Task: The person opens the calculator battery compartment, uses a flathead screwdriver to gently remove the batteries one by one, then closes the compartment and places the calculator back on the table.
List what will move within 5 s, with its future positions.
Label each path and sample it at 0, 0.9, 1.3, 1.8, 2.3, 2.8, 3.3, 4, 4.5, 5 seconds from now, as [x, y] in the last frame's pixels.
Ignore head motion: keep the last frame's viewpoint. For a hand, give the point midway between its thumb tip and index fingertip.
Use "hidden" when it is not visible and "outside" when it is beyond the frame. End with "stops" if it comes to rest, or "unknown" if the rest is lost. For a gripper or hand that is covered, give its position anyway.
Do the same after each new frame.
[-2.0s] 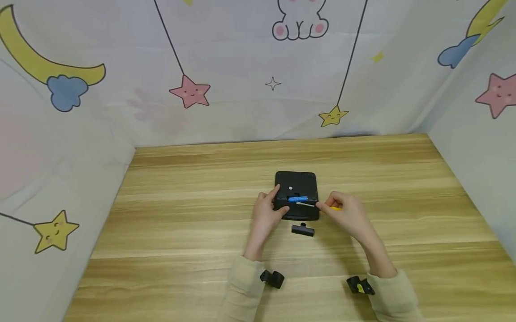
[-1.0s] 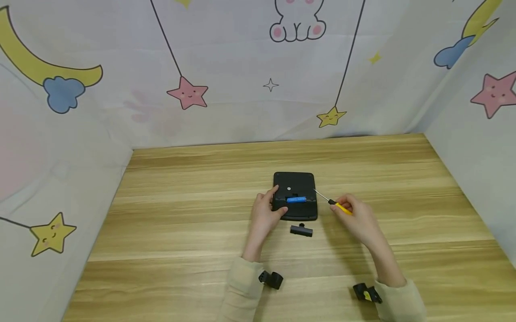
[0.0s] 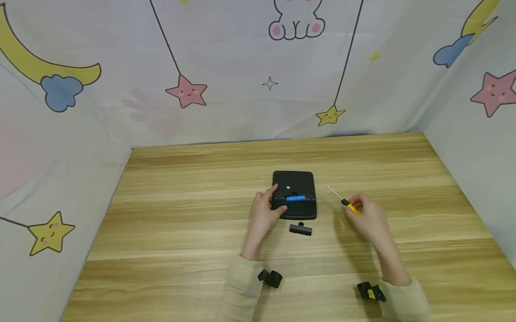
yellow-handled screwdriver: [350, 206] [356, 210] [357, 214] [357, 219] stops
right hand: [340, 205] [347, 210] [348, 213] [348, 217] [348, 218] [348, 219] [348, 220] [348, 218] [347, 215] [347, 209]

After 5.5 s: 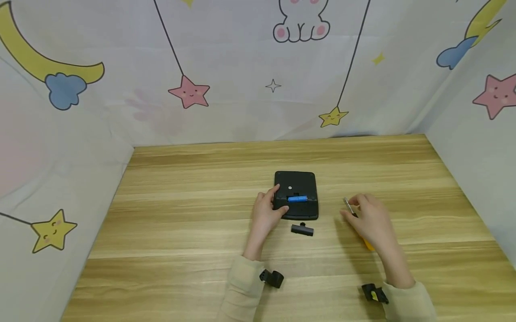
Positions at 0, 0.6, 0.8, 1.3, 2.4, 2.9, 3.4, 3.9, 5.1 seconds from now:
right hand: [340, 207] [320, 204] [313, 202] [301, 201] [290, 200] [291, 200] [291, 200] [291, 201] [296, 200]

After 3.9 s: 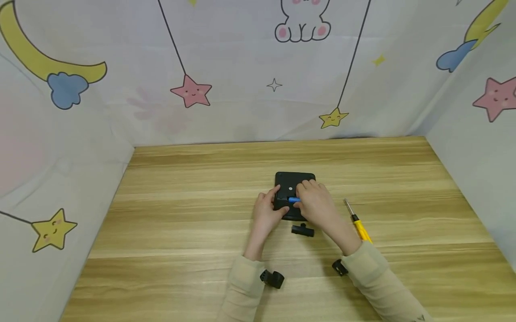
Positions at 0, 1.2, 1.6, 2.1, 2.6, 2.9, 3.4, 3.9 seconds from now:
blue battery: [298, 199] [304, 200] [312, 200] [317, 200] [323, 201] [325, 202] [328, 204] [329, 204]
right hand: [292, 201] [297, 201] [303, 199] [309, 199] [315, 200] [317, 201] [320, 203] [323, 204]

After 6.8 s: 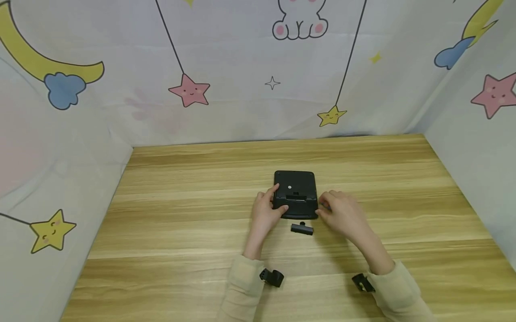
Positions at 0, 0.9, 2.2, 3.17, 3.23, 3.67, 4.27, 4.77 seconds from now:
black battery cover: [302, 229] [302, 229] [300, 228] [299, 229] [299, 229] [300, 229] [302, 218] [302, 207]
right hand: [312, 207] [300, 221] [295, 226] [295, 226] [295, 225] [296, 222] [297, 211] [298, 200]

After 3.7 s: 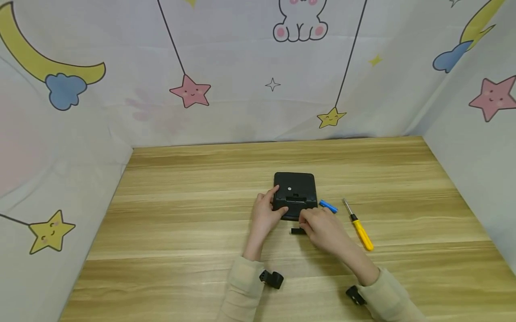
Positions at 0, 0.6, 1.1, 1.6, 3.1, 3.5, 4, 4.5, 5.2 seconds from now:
black battery cover: [300, 231] [302, 219] [302, 208] [301, 202] [296, 196] stops
right hand: [296, 224] [297, 212] [298, 201] [298, 197] [290, 191] [290, 191] [291, 193] [291, 197] [291, 198]

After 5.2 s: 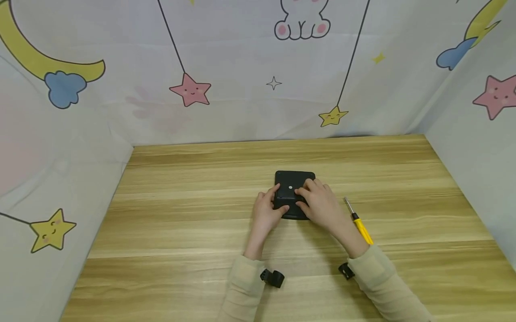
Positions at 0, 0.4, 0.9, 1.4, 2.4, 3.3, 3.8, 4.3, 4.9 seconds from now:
left hand: [279, 195] [279, 195] [276, 193] [274, 193] [274, 192] [273, 190] [273, 186] stops
right hand: [291, 198] [295, 198] [302, 200] [311, 197] [309, 193] [310, 193] [310, 189] [312, 185] [310, 184]

